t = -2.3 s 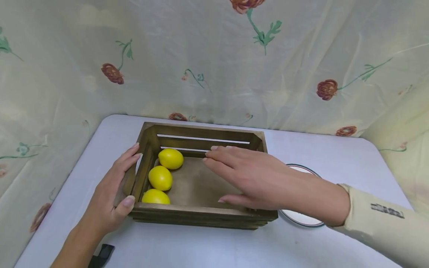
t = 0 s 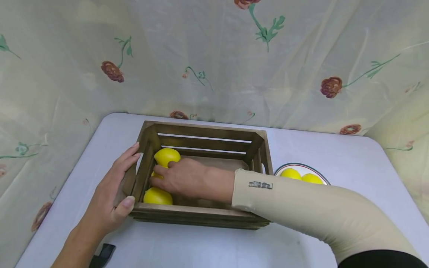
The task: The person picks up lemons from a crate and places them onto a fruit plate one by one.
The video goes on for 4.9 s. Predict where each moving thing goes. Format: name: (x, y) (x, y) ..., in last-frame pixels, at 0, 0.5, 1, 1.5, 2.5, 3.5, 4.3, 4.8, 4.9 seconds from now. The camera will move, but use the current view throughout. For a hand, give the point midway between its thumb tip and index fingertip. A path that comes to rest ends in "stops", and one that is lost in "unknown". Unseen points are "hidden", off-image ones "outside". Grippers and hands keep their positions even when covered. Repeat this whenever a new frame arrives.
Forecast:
yellow lemon: (160, 177) (170, 189) (173, 191) (176, 194) (178, 196) (172, 193) (184, 178) (206, 169) (215, 168)
right hand: (174, 182) (179, 181) (181, 182) (183, 186) (187, 190) (180, 187) (192, 176) (212, 170) (219, 169)

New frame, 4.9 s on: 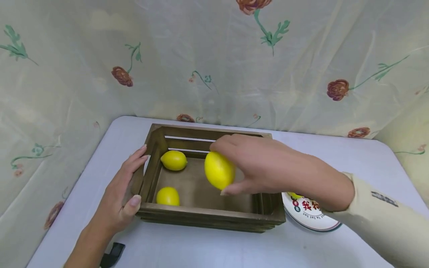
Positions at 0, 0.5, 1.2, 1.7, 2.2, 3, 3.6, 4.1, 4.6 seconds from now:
yellow lemon: (220, 170) (269, 176) (339, 184) (350, 190) (346, 194) (335, 197) (339, 197) (337, 200) (337, 200)
right hand: (224, 170) (268, 178) (317, 190) (334, 192) (335, 196) (329, 198) (331, 194) (332, 186) (328, 169)

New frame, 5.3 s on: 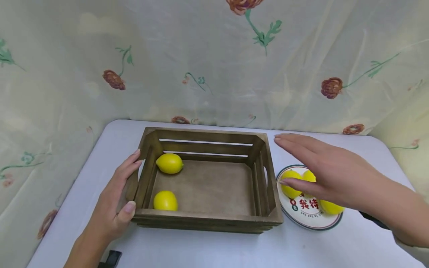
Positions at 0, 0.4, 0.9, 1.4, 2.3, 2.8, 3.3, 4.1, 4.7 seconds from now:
right hand: (280, 162) (244, 165) (207, 175) (182, 187) (172, 194) (171, 196) (173, 197) (178, 193) (179, 194)

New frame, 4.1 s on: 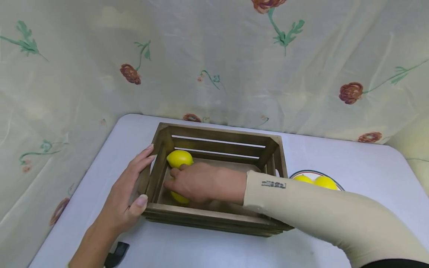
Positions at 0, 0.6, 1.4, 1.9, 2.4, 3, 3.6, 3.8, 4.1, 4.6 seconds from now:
yellow lemon: (180, 194) (182, 193) (202, 183) (225, 177) (265, 180) (311, 189) (315, 206) (315, 209) (317, 212) (317, 214)
right hand: (188, 190) (190, 191) (206, 181) (226, 177) (264, 180) (304, 189) (309, 203) (309, 208) stops

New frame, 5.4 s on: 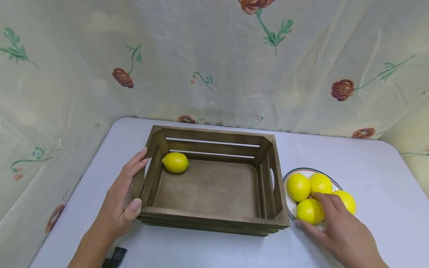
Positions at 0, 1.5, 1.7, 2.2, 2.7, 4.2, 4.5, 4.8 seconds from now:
yellow lemon: (310, 212) (302, 215) stops
yellow lemon: (175, 162) (175, 162) (175, 162) (175, 162) (172, 161) (179, 191) stops
right hand: (304, 206) (250, 170) (233, 170) (199, 167) (183, 167) (183, 188) (183, 190) (187, 189)

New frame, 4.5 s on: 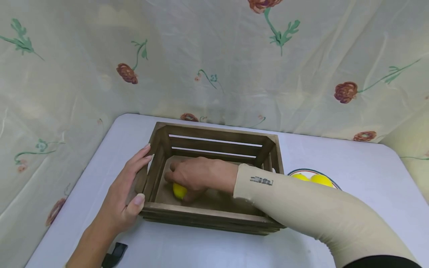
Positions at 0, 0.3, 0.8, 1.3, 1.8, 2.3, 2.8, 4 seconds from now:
yellow lemon: (180, 189) (182, 186) (183, 182) (185, 177) (198, 178) (220, 179) (264, 178) hidden
right hand: (185, 187) (188, 187) (189, 178) (190, 170) (206, 173) (225, 177) (262, 180) unknown

